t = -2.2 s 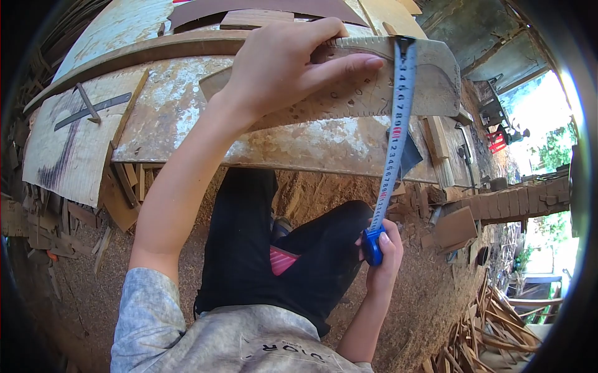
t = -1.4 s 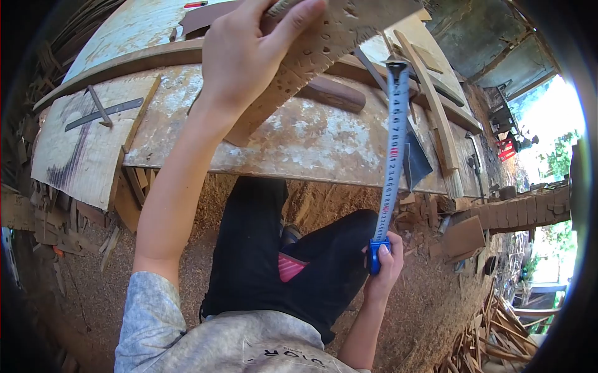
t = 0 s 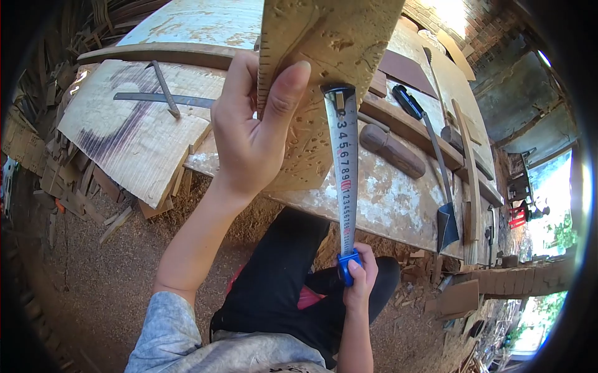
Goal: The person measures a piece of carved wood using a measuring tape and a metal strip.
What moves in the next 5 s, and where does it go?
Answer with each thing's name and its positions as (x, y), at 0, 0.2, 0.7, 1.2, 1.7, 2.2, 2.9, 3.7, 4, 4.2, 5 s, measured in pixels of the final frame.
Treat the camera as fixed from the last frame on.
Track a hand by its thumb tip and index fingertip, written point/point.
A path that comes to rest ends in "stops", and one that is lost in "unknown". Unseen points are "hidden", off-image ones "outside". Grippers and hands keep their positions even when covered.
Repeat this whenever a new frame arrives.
carved wooden plank: (313, 70) (316, 72) (315, 82) (316, 92) (315, 92) (316, 93) (350, 89) (500, 189) (492, 189) (474, 178) (486, 173)
blue tape measure: (349, 268) (351, 267) (354, 267) (360, 268) (359, 268) (354, 270) (353, 272) (397, 294) (402, 295) (390, 288) (384, 282)
left hand: (300, 77)/(287, 84) (297, 75)/(290, 80) (349, 135)/(314, 51) (354, 135)/(329, 60) (356, 138)/(334, 58) (361, 143)/(333, 58) (450, 125)/outside (548, 138)/(535, 98) (539, 143)/(528, 118) (524, 125)/(510, 102) (536, 138)/(521, 108)
right hand: (353, 261)/(349, 246) (354, 260)/(351, 245) (355, 263)/(354, 249) (361, 262)/(359, 249) (362, 262)/(360, 248) (356, 265)/(354, 251) (363, 267)/(353, 249) (402, 291)/(398, 277) (409, 290)/(406, 279) (396, 283)/(393, 272) (396, 279)/(386, 266)

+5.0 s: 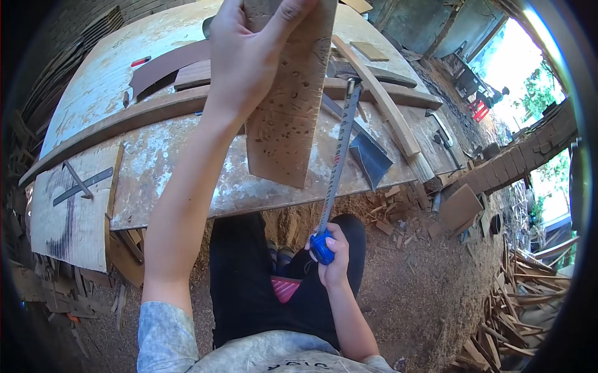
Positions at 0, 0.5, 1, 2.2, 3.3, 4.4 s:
carved wooden plank: (294, 84) (307, 84) (306, 85) (303, 89) stops
left hand: outside (339, 3)/outside outside (341, 2)/outside (345, 2)/outside outside

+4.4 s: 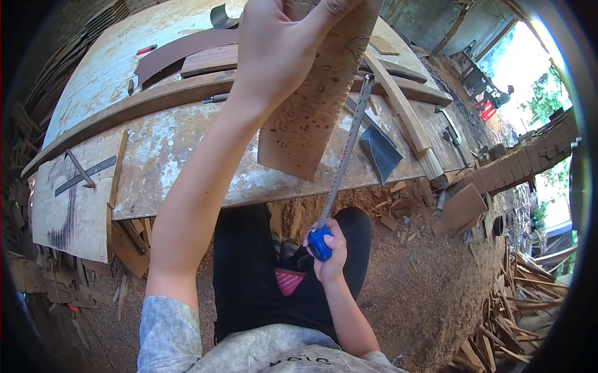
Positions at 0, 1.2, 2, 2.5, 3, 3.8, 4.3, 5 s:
carved wooden plank: (318, 77) (321, 58) (325, 84) (330, 86) (319, 95) (317, 91) (317, 88) (329, 99)
left hand: outside (384, 77)/outside (403, 119)/outside (400, 135)/outside (364, 144)/outside (372, 154)/outside (376, 143)/(294, 17) (384, 125)/(281, 11)
right hand: (328, 236)/(317, 226) (321, 238)/(312, 225) (315, 245)/(309, 230) (316, 247)/(311, 230) (316, 247)/(310, 232) (319, 249)/(309, 233) (319, 248)/(308, 232) (326, 259)/(315, 234)

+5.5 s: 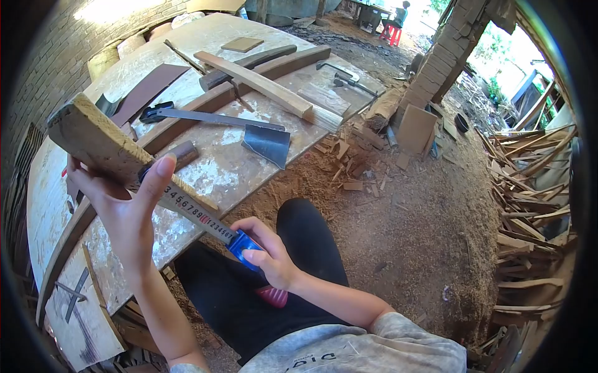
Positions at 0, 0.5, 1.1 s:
carved wooden plank: (131, 166) (121, 174) (125, 156)
blue tape measure: (247, 251) (209, 223) (212, 199)
left hand: (167, 157)/(88, 130) (166, 162)/(89, 134) (126, 175)/(117, 156)
right hand: (245, 254)/(234, 231) (206, 225)/(199, 197) (210, 185)/(202, 179)

